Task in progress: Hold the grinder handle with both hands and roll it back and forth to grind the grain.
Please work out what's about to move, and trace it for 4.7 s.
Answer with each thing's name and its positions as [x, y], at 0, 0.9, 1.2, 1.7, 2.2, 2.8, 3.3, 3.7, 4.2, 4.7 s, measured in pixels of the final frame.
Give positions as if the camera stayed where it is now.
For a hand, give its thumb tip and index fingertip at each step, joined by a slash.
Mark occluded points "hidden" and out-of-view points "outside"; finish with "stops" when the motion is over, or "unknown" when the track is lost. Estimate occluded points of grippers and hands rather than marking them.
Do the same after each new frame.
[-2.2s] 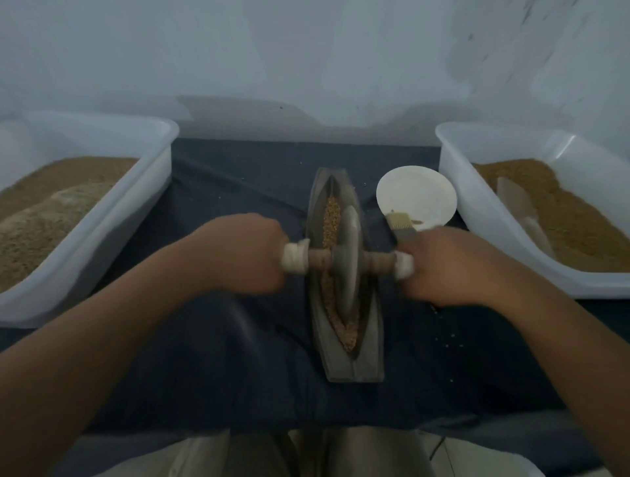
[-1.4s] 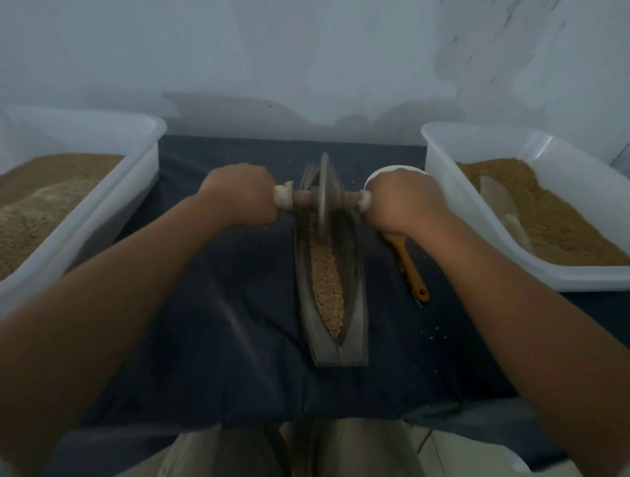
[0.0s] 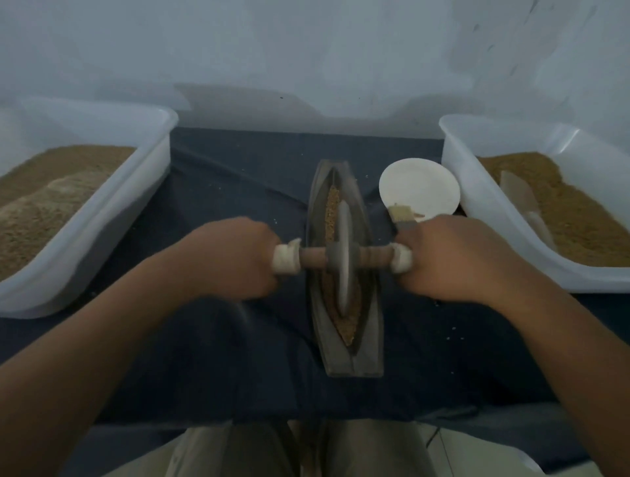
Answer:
metal grinding wheel with white-wrapped handles: [344, 257] [339, 211] [342, 228] [338, 257] [347, 261] [348, 258] [345, 259] [336, 213] [343, 195] [338, 194]
left hand: [266, 280]/[251, 273] [277, 227]/[265, 222] [276, 246]/[257, 241] [262, 285]/[251, 280] [265, 276]/[248, 269] [269, 269]/[252, 264] [264, 273]/[249, 266] [277, 235]/[262, 230] [289, 206]/[273, 201] [287, 208]/[270, 204]
right hand: [399, 269]/[414, 270] [388, 219]/[398, 228] [386, 232]/[401, 241] [395, 256]/[410, 262] [404, 278]/[419, 278] [402, 273]/[418, 274] [401, 276]/[414, 274] [385, 214]/[395, 221] [386, 204]/[397, 214] [385, 199]/[395, 204]

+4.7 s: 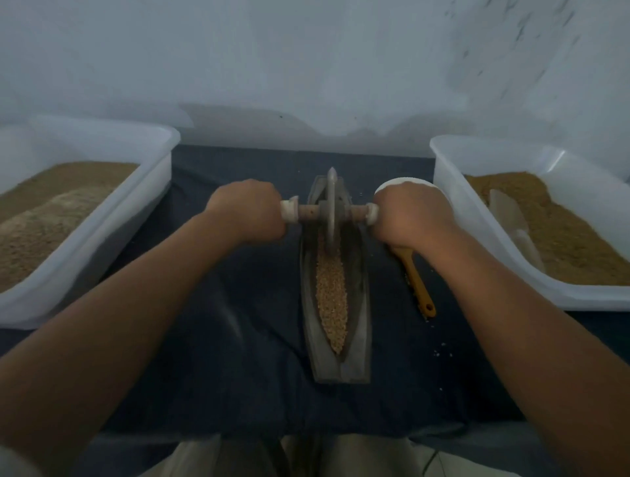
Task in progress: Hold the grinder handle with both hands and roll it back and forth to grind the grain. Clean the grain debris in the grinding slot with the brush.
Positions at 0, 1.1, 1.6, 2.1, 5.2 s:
metal grinding wheel with white-wrapped handles: [332, 211] [336, 212] [332, 210] [333, 218] [314, 241]
left hand: [282, 224]/[266, 220] [284, 222]/[268, 218] [281, 222]/[266, 221] [279, 229]/[264, 227] [273, 248]/[256, 259]

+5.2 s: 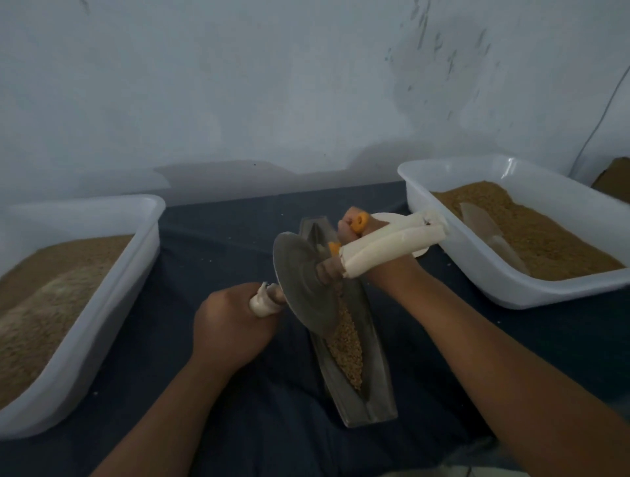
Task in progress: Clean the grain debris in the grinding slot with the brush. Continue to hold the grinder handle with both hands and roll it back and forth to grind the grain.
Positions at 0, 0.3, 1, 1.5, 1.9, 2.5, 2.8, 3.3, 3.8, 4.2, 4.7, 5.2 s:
metal grinding wheel with white-wrapped handles: [313, 281] [307, 268] [293, 253] [296, 252] [296, 252] [299, 253] [298, 256] [319, 273] [334, 295] [337, 266] [325, 254] [323, 243]
brush with orange handle: hidden [392, 243] [371, 290] [355, 305] [360, 298] [408, 302] [446, 271] [435, 329] stops
left hand: [274, 296]/[260, 310] [269, 296]/[262, 310] [264, 292]/[265, 295] [263, 292]/[261, 295] [262, 293]/[262, 296] [263, 291]/[258, 303] [262, 290]/[255, 308] [275, 290]/[258, 313] [277, 309]/[261, 315] [287, 283]/[272, 281] [287, 264]/[269, 270] [281, 259]/[266, 260]

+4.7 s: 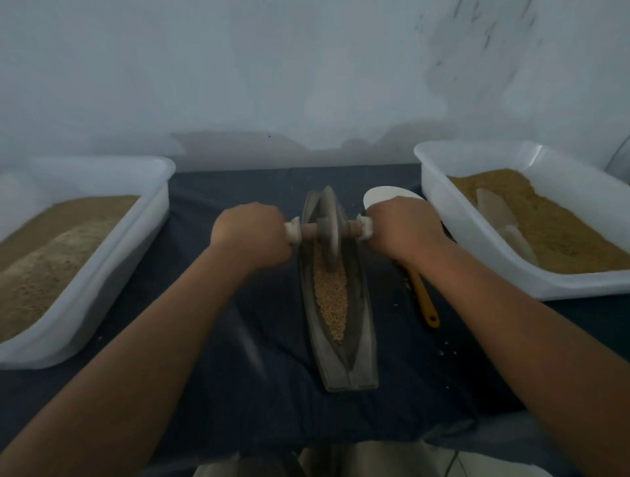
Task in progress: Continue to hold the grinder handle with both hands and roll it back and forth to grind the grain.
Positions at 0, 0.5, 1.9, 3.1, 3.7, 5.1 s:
metal grinding wheel with white-wrapped handles: [329, 229] [327, 218] [335, 284] [337, 266] [326, 246] [327, 249]
left hand: [289, 236]/[271, 240] [284, 230]/[270, 230] [271, 298]/[253, 297] [281, 271]/[261, 272] [277, 261]/[260, 266] [277, 262]/[261, 264]
right hand: [362, 223]/[378, 230] [362, 216]/[376, 225] [384, 288]/[408, 290] [378, 275]/[399, 281] [365, 239]/[385, 246] [367, 244]/[386, 251]

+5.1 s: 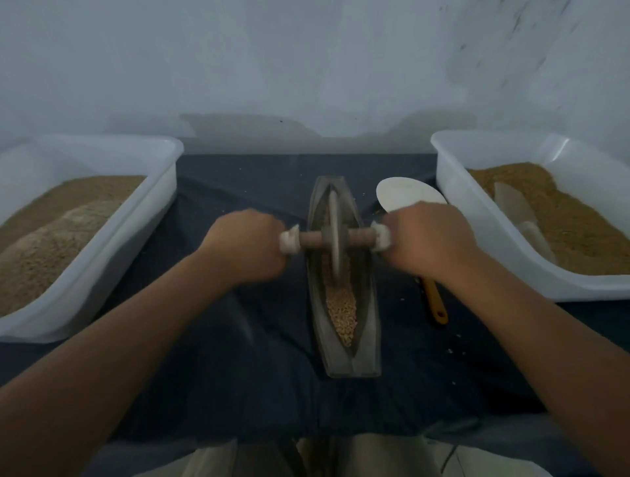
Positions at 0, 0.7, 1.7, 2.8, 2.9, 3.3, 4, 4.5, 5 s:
metal grinding wheel with white-wrapped handles: [335, 238] [342, 274] [339, 239] [336, 243] [340, 278] [340, 217] [344, 246] [337, 225] [337, 216]
left hand: [283, 249]/[266, 251] [277, 283]/[256, 283] [283, 249]/[265, 251] [282, 255]/[265, 257] [274, 293]/[254, 292] [288, 224]/[272, 227] [283, 253]/[267, 252] [288, 232]/[270, 240] [295, 217]/[274, 226]
right hand: [376, 235]/[396, 243] [388, 274]/[413, 277] [381, 237]/[401, 243] [383, 239]/[394, 246] [395, 274]/[405, 276] [375, 208]/[389, 224] [385, 237]/[399, 249] [379, 215]/[395, 225] [378, 210]/[391, 220]

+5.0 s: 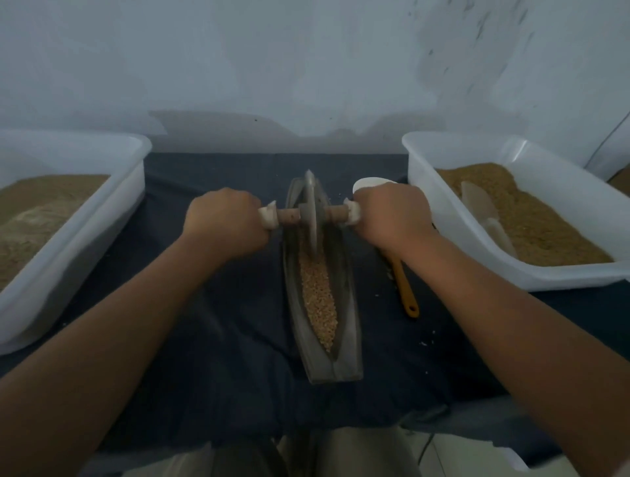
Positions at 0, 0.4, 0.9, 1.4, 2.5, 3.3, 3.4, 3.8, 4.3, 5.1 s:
metal grinding wheel with white-wrapped handles: [312, 214] [315, 253] [321, 274] [331, 276] [319, 247] [329, 276] [321, 247] [325, 266] [314, 239] [322, 273]
left hand: [270, 216]/[248, 226] [260, 263]/[237, 272] [252, 295]/[231, 295] [258, 289]/[233, 288] [258, 266]/[239, 266] [256, 287]/[232, 288] [259, 255]/[240, 258] [252, 282]/[232, 282] [259, 251]/[240, 255] [246, 290]/[226, 289]
right hand: [352, 208]/[365, 218] [358, 246]/[380, 253] [369, 270]/[394, 277] [375, 287]/[395, 288] [363, 250]/[381, 253] [377, 291]/[396, 291] [364, 253]/[380, 258] [372, 273]/[382, 279] [358, 242]/[374, 248] [369, 277]/[390, 281]

